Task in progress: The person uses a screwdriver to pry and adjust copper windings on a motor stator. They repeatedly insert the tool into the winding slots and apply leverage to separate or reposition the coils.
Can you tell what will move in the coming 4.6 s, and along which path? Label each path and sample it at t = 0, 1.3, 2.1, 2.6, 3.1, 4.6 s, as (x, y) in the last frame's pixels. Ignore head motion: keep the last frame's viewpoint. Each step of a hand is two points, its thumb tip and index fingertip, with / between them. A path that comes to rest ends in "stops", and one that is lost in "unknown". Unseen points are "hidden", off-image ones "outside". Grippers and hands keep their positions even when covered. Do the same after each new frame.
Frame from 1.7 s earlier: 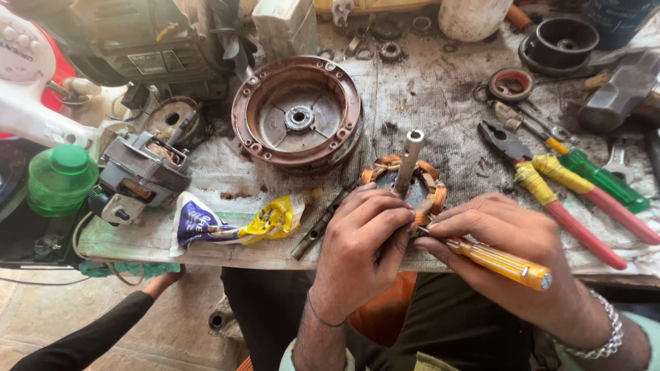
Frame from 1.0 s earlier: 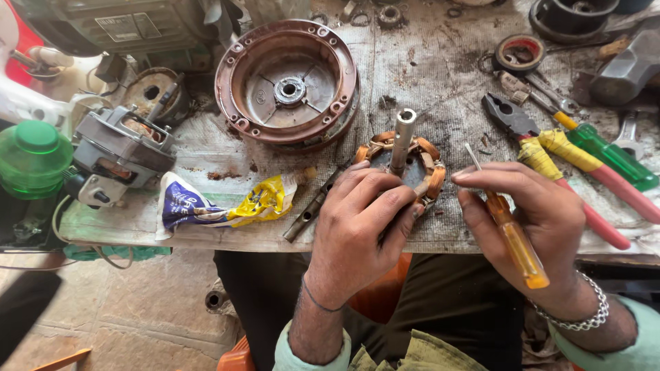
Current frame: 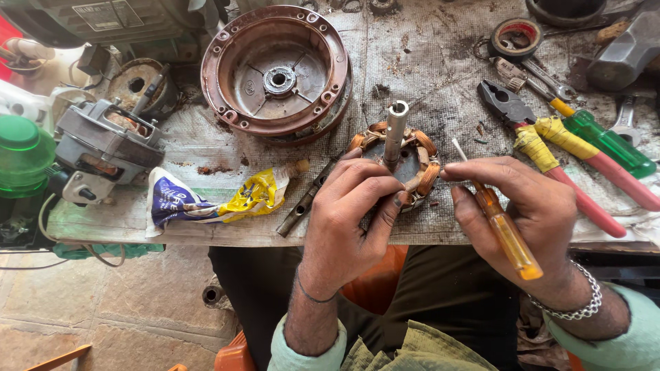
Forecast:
yellow-handled screwdriver: (498, 220) (512, 248) (515, 282) (485, 267) (465, 271) (471, 265)
left hand: (403, 197)/(399, 187) (406, 199)/(408, 186) (422, 207)/(413, 177) (422, 210)/(416, 176) (420, 210)/(413, 179) (417, 207)/(418, 175)
right hand: (457, 192)/(454, 166) (475, 217)/(480, 190) (456, 231)/(461, 217) (442, 228)/(444, 214) (432, 225)/(441, 217) (425, 225)/(444, 215)

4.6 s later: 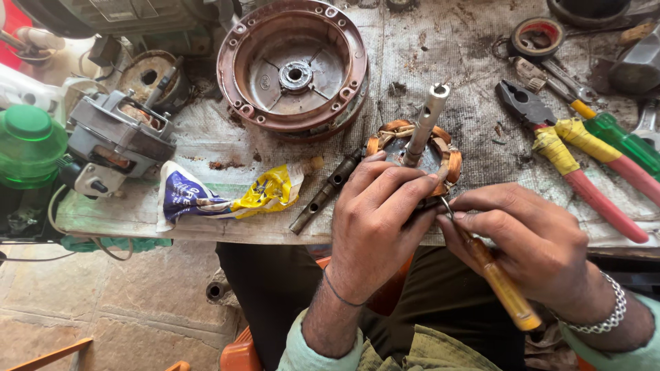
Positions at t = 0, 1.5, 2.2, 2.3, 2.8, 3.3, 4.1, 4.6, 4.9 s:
yellow-handled screwdriver: (489, 268) (515, 235) (566, 233) (564, 241) (514, 257) (490, 270) (478, 254) (477, 269) (475, 275)
left hand: (433, 208)/(436, 175) (434, 206)/(437, 181) (449, 211)/(435, 179) (442, 209)/(436, 176) (423, 211)/(410, 177) (415, 209)/(424, 174) (413, 212)/(423, 178) (416, 212)/(425, 180) (413, 218)/(422, 180)
right hand: (441, 227)/(461, 216) (460, 218)/(466, 200) (492, 220)/(489, 194) (493, 228)/(486, 201) (457, 238)/(473, 222) (443, 237)/(452, 223) (428, 235)/(440, 218) (437, 245)/(440, 223) (437, 238)/(441, 227)

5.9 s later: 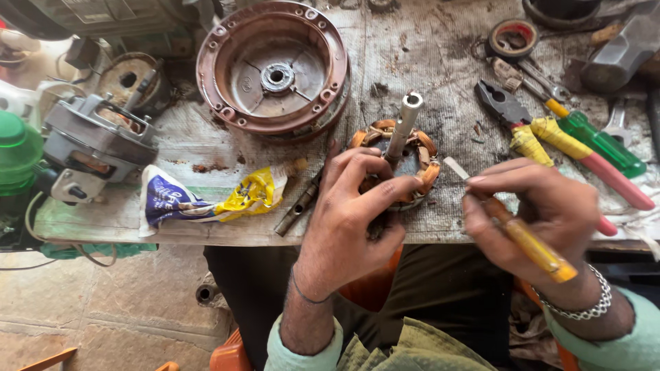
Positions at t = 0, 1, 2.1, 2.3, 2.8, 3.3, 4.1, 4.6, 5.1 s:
yellow-handled screwdriver: (514, 227) (484, 254) (488, 232) (484, 227) (497, 220) (516, 215) (492, 223) (487, 205) (489, 186)
left hand: (394, 221)/(414, 180) (409, 217)/(409, 178) (400, 214)/(417, 177) (398, 214)/(417, 178) (402, 213)/(410, 173) (408, 215)/(409, 172) (402, 213)/(412, 175) stops
right hand: (471, 200)/(483, 183) (438, 233)/(442, 218) (432, 226)/(432, 209) (425, 223)/(429, 206) (430, 224)/(436, 201) (466, 214)/(466, 194) (448, 218)/(445, 196) (443, 214)/(438, 193) (445, 204)/(439, 187)

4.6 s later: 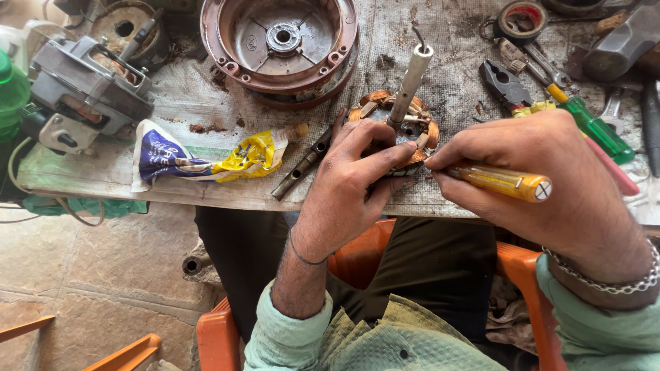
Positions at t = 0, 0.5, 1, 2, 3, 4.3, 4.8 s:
yellow-handled screwdriver: (483, 176) (485, 159) (496, 175) (484, 171) (489, 146) (518, 172) (516, 174)
left hand: (396, 181)/(415, 146) (399, 182)/(416, 147) (400, 186)/(412, 146) (405, 185)/(415, 148) (407, 186)/(417, 147) (395, 186)/(401, 116) (399, 187)/(402, 150)
right hand: (439, 185)/(435, 164) (441, 176)/(437, 159) (451, 183)/(443, 161) (436, 182)/(439, 163) (438, 173)/(441, 159) (468, 180)/(474, 156) (468, 184)/(469, 154)

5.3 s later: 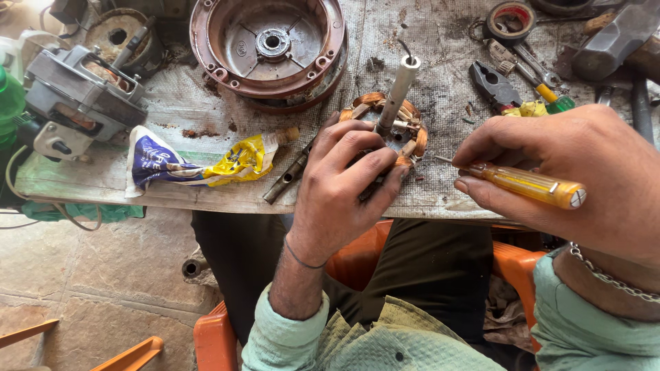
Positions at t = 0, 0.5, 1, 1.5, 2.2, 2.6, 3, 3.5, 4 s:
yellow-handled screwdriver: (507, 177) (514, 176) (521, 177) (494, 195) (455, 229) (464, 207) (468, 183) (461, 215) (454, 188)
left hand: (402, 170)/(394, 154) (382, 186)/(391, 162) (376, 186)/(386, 165) (410, 197)/(400, 150) (385, 191)/(390, 151) (395, 186)/(391, 151) stops
right hand: (462, 190)/(463, 159) (466, 188)/(466, 162) (474, 184)/(471, 158) (460, 199)/(455, 167) (417, 210)/(428, 194) (422, 200)/(420, 178) (422, 185)/(422, 167) (417, 199)/(423, 186) (416, 195)/(414, 170)

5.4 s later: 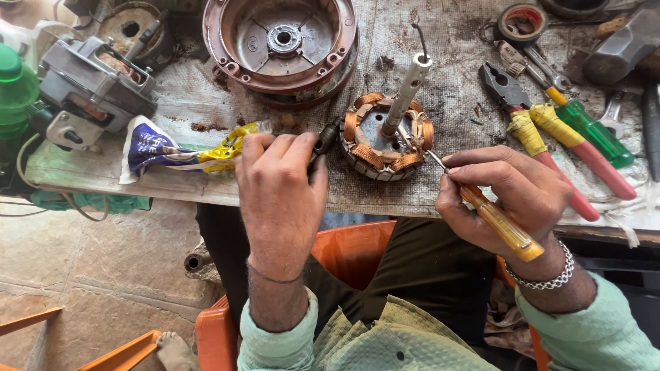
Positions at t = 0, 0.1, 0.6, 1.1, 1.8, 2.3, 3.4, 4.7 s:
yellow-handled screwdriver: (488, 210) (487, 210) (487, 210) (483, 209) (541, 179) (544, 82) (471, 202) (483, 212)
dark metal tube with holes: (319, 150) (318, 151) (224, 147) (188, 102) stops
blue and yellow grease packet: (198, 154) (198, 154) (198, 154) (198, 154) (206, 142) (239, 151) (296, 160) (314, 171)
left hand: (322, 161)/(311, 136) (323, 161)/(313, 138) (230, 150)/(211, 145) (194, 109)/(179, 96) (276, 159)/(247, 126) (310, 172)/(310, 142) (373, 190)/(371, 149) (369, 178)/(396, 149)
right hand: (445, 175)/(461, 172) (445, 176)/(460, 173) (443, 173)/(458, 171) (440, 172)/(454, 171) (482, 145)/(505, 125) (550, 82)/(514, 58) (409, 182)/(412, 149) (410, 209)/(427, 148)

